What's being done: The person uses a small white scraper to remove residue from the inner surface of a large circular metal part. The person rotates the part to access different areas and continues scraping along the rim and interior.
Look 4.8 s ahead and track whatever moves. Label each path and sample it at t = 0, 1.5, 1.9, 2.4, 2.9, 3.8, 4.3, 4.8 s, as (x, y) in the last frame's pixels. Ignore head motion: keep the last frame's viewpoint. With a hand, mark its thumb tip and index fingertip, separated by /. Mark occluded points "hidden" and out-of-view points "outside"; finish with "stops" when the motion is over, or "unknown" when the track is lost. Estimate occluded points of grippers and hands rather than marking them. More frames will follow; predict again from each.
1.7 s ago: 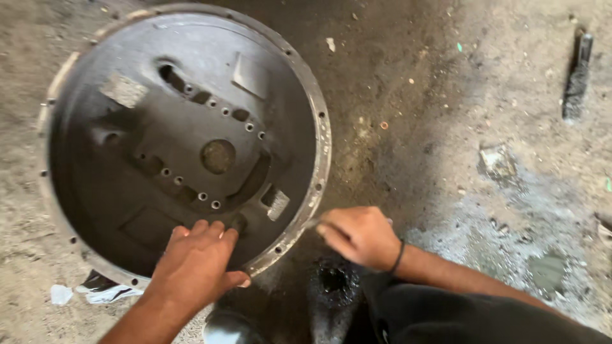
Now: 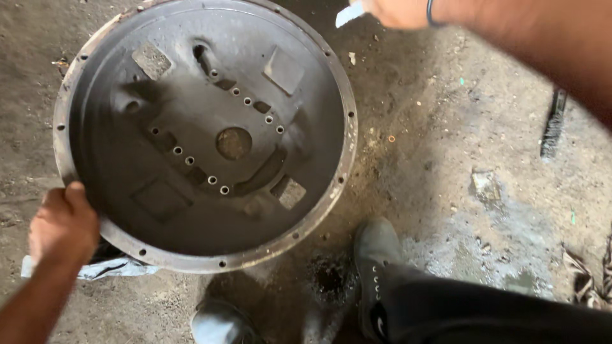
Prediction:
large round metal housing: (206, 134) (189, 137) (206, 133) (197, 131) (193, 137) stops
small scraper knife: (358, 11) (339, 84) (331, 61) (317, 55) (331, 94) (341, 120) (331, 104) (331, 136)
left hand: (75, 183)/(70, 198) (64, 195)/(57, 213) (74, 190)/(64, 206) (68, 195)/(53, 209) (269, 224)/(266, 220) (282, 250)/(287, 233) (281, 248)/(290, 227) (280, 249)/(290, 226)
right hand: (372, 16)/(379, 12) (344, 84)/(348, 81) (335, 64)/(338, 63) (321, 56)/(327, 53) (336, 94)/(331, 81) (353, 111)/(347, 107) (340, 101)/(344, 102) (340, 123)/(342, 121)

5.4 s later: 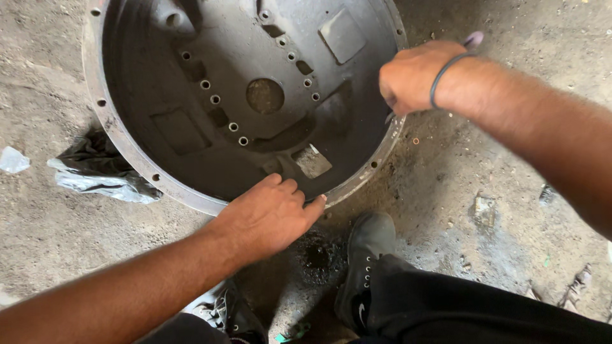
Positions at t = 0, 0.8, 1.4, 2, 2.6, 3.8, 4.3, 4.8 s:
large round metal housing: (246, 71) (248, 66) (256, 67) (263, 67) (265, 62) (264, 66) (258, 68) (260, 71)
small scraper knife: (392, 113) (328, 173) (325, 173) (323, 181) (258, 199) (166, 158) (167, 162) (166, 154)
left hand: (293, 221)/(315, 199) (291, 204)/(304, 192) (130, 85)/(109, 64) (78, 69)/(61, 45) (78, 71)/(58, 41) (74, 69)/(52, 37) (74, 72)/(47, 44) (78, 78)/(47, 45)
right hand: (398, 116)/(395, 111) (337, 180)/(335, 176) (340, 176)/(320, 172) (335, 186)/(308, 181) (265, 207)/(245, 194) (190, 169)/(178, 163) (190, 175)/(179, 165) (197, 170)/(183, 160)

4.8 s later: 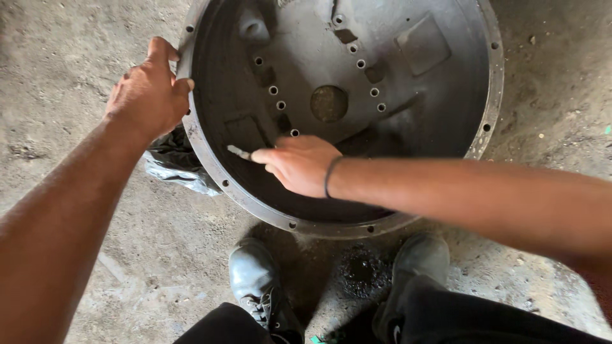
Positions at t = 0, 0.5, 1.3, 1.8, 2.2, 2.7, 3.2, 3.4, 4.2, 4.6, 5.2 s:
large round metal housing: (340, 85) (338, 86) (338, 85) (337, 85) (337, 82) (334, 85) (331, 85) (328, 86) (330, 85) stops
small scraper knife: (249, 157) (290, 182) (341, 209) (343, 208) (334, 182) (350, 188) (330, 197) (320, 198) (325, 195) (330, 195) (372, 200)
left hand: (188, 84)/(170, 56) (190, 83)/(169, 54) (191, 85)/(170, 57) (192, 85)/(169, 54) (191, 81)/(168, 53) (193, 83)/(169, 54) (190, 85)/(169, 60) (185, 91)/(168, 58) (190, 106)/(169, 67) stops
right hand: (273, 174)/(261, 164) (310, 190)/(295, 183) (369, 207)/(352, 203) (364, 207)/(347, 202) (345, 184)/(331, 182) (355, 193)/(341, 191) (349, 203)/(333, 198) (346, 203)/(330, 198) (350, 201)/(334, 195) (356, 201)/(343, 194) (380, 202)/(364, 202)

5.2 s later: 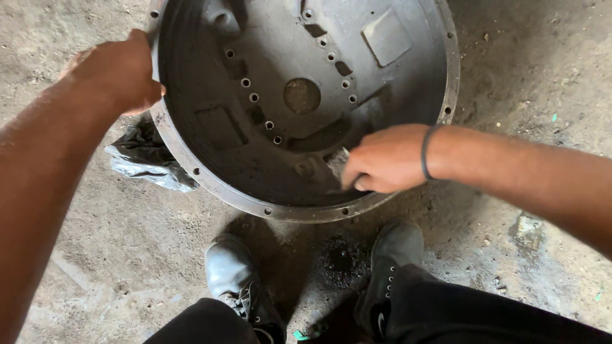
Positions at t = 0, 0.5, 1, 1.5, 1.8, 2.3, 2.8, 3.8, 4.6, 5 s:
small scraper knife: (347, 187) (340, 185) (349, 175) (400, 159) (425, 118) (408, 143) (389, 136) (420, 123) (445, 83) (450, 79)
left hand: (159, 94)/(133, 52) (152, 94)/(129, 50) (154, 92)/(128, 53) (153, 91)/(129, 51) (156, 90)/(131, 50) (155, 93)/(130, 54) (154, 91)/(129, 48) (153, 93)/(126, 54) (152, 93)/(125, 50) (148, 90)/(121, 46)
right hand: (355, 189)/(340, 190) (364, 187)/(354, 181) (365, 182)/(356, 181) (416, 160)/(402, 162) (437, 120)/(426, 117) (432, 126)/(418, 136) (410, 130)/(394, 132) (429, 124)/(414, 125) (456, 88)/(455, 80) unknown

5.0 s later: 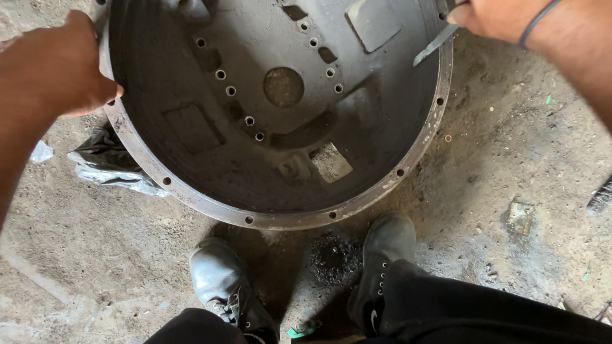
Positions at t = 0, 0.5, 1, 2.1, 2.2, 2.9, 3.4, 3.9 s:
small scraper knife: (441, 58) (447, 52) (424, 90) (419, 96) (397, 136) (371, 143) (347, 172) (356, 170)
left hand: (111, 92)/(72, 44) (111, 93)/(70, 43) (110, 95)/(70, 43) (108, 94)/(67, 40) (108, 94)/(67, 39) (107, 94)/(64, 44) (105, 95)/(61, 49) (107, 94)/(68, 44)

